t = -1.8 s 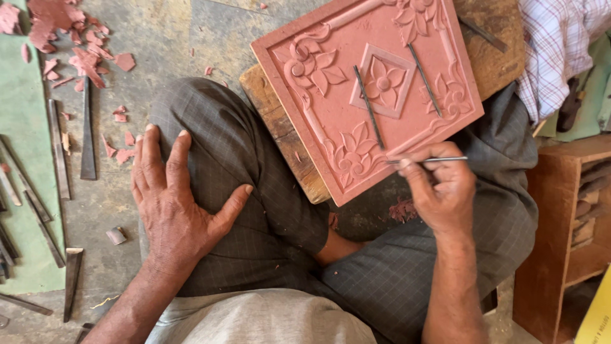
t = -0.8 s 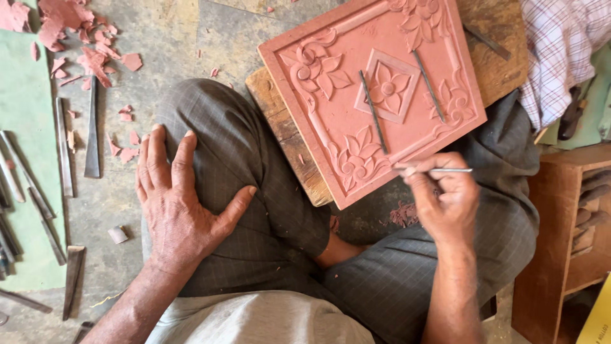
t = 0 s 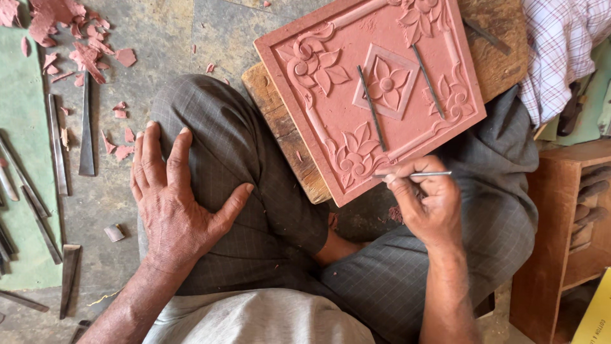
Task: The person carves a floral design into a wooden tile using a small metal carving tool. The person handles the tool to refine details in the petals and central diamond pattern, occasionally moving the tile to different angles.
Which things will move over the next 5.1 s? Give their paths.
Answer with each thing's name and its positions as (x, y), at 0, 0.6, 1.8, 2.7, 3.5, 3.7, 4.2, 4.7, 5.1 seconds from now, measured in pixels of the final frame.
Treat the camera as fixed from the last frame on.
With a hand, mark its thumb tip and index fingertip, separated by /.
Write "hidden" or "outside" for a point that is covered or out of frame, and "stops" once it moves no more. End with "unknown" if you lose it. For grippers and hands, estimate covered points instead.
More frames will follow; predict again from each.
thin steel carving chisel: (412, 175) (423, 173) (431, 163) (435, 161) (442, 165) (398, 178) (427, 167) (436, 161) (451, 161)
left hand: (245, 188)/(184, 133) (245, 189)/(184, 134) (244, 187)/(184, 132) (243, 187)/(183, 133) (243, 187)/(182, 132) (242, 187)/(181, 131) (240, 188)/(177, 130) (241, 185)/(176, 129) (240, 187)/(169, 128)
right hand: (397, 174)/(406, 169) (400, 172)/(409, 167) (402, 166)/(411, 160) (410, 162)/(424, 156) (408, 165)/(424, 159) (379, 181)/(392, 173) (394, 169)/(406, 164) (403, 162)/(413, 157) (421, 160)/(427, 154)

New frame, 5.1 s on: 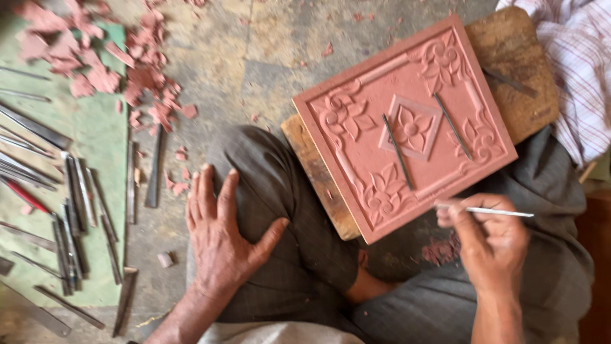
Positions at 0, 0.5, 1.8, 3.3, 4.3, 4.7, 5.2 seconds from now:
thin steel carving chisel: (487, 210) (487, 216) (488, 202) (394, 102) (388, 90) (383, 87) (385, 78)
dark slim carving chisel: (398, 151) (398, 151) (392, 162) (240, 213) (232, 208) stops
left hand: (282, 222)/(232, 171) (404, 201)/(425, 175) (431, 201)/(435, 187) (288, 198)/(280, 195) (283, 195)/(274, 192) stops
right hand: (455, 208)/(462, 203) (475, 215)/(459, 219) (490, 193)/(472, 208) (380, 101)/(400, 95) (379, 86)/(392, 80) (372, 84)/(387, 79) (372, 75)/(379, 69)

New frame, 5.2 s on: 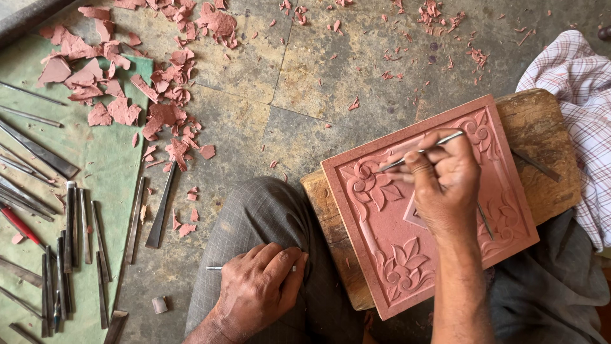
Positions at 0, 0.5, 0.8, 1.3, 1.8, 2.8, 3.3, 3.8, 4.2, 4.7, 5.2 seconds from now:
thin steel carving chisel: (421, 152) (413, 160) (405, 161) (416, 171) (412, 195) (404, 207) (400, 208) (398, 208) (401, 208) (412, 210) (408, 209)
right hand: (408, 148)/(415, 142) (401, 156)/(412, 153) (394, 159)/(400, 158) (402, 167)/(416, 163) (393, 183)/(399, 184) (389, 187)/(397, 192) (385, 187)/(395, 192) (385, 188)/(394, 193) (386, 188)/(396, 195) (398, 188)/(404, 195) (397, 188)/(403, 193)

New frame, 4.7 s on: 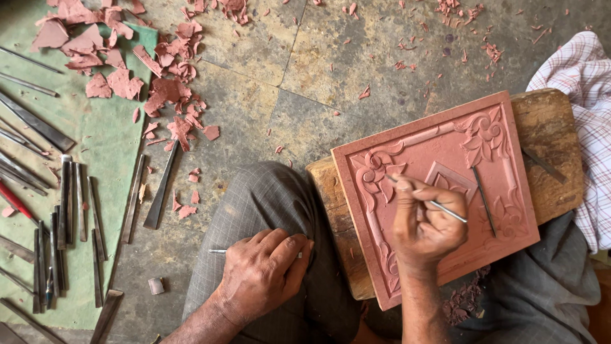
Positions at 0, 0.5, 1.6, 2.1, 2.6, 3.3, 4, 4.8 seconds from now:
reddish carved floral tile: (438, 198) (438, 198) (438, 198) (438, 198) (438, 198) (438, 198) (434, 203) (450, 200)
thin steel carving chisel: (429, 200) (423, 199) (457, 243) (464, 237) stops
dark slim carving chisel: (254, 253) (255, 255) (323, 297) (349, 309) (375, 320) (425, 215) (426, 226) (447, 273)
low wooden work stool: (449, 192) (449, 192) (449, 192) (449, 192) (449, 192) (449, 192) (444, 197) (458, 181)
left hand: (308, 246)/(300, 246) (310, 247)/(301, 246) (331, 243)/(338, 236) (355, 261)/(350, 222) (324, 286)/(321, 266) (303, 271)/(302, 260) (329, 259)/(311, 165) (370, 290)/(345, 242)
right hand: (405, 180)/(411, 186) (403, 179)/(410, 185) (423, 263)/(427, 256) (351, 305)/(361, 297) (363, 320)/(360, 316) (398, 186)/(405, 183) (401, 203)/(408, 192) (426, 244)/(436, 238)

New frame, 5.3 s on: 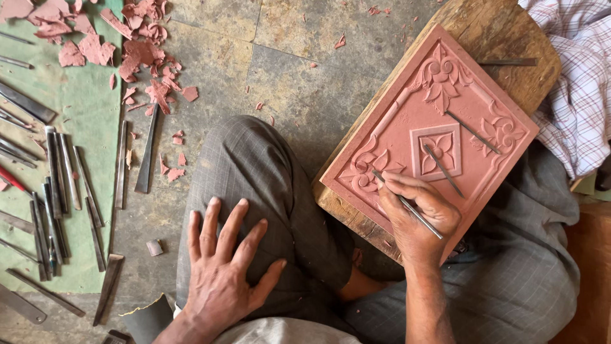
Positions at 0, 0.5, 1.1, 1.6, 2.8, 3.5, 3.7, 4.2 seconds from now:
left hand: (280, 263)/(263, 221) (281, 261)/(266, 223) (378, 271)/(376, 220) (408, 250)/(421, 199) (403, 246)/(416, 206) (402, 251)/(416, 213) stops
right hand: (383, 187)/(390, 180) (385, 187)/(391, 178) (388, 190)/(387, 176) (420, 186)/(379, 171) (401, 189)/(377, 181) (424, 202)/(391, 189) (419, 201)/(389, 188) (411, 203)/(388, 188)

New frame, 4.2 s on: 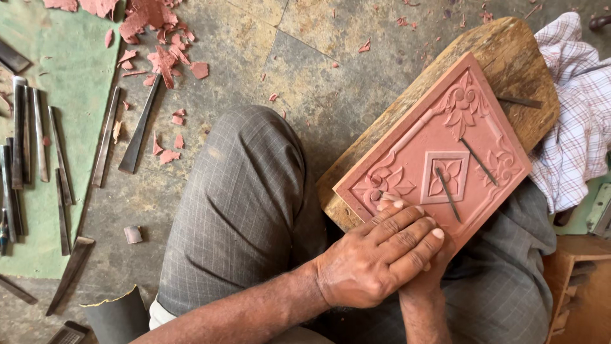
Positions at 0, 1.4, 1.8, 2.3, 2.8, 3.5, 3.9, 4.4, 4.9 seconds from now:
left hand: (417, 264)/(439, 231) (415, 269)/(439, 239) (417, 268)/(439, 237) (415, 270)/(440, 237) (415, 265)/(438, 236) (410, 268)/(436, 239) (411, 268)/(433, 239) (418, 273)/(444, 244) (426, 264)/(451, 238)
right hand: (423, 218)/(396, 201) (413, 223)/(398, 207) (413, 224)/(396, 210) (403, 223)/(416, 210) (403, 217)/(399, 205) (399, 220)/(393, 211) (408, 225)/(392, 213) (410, 227)/(402, 214) (391, 209)/(386, 193)

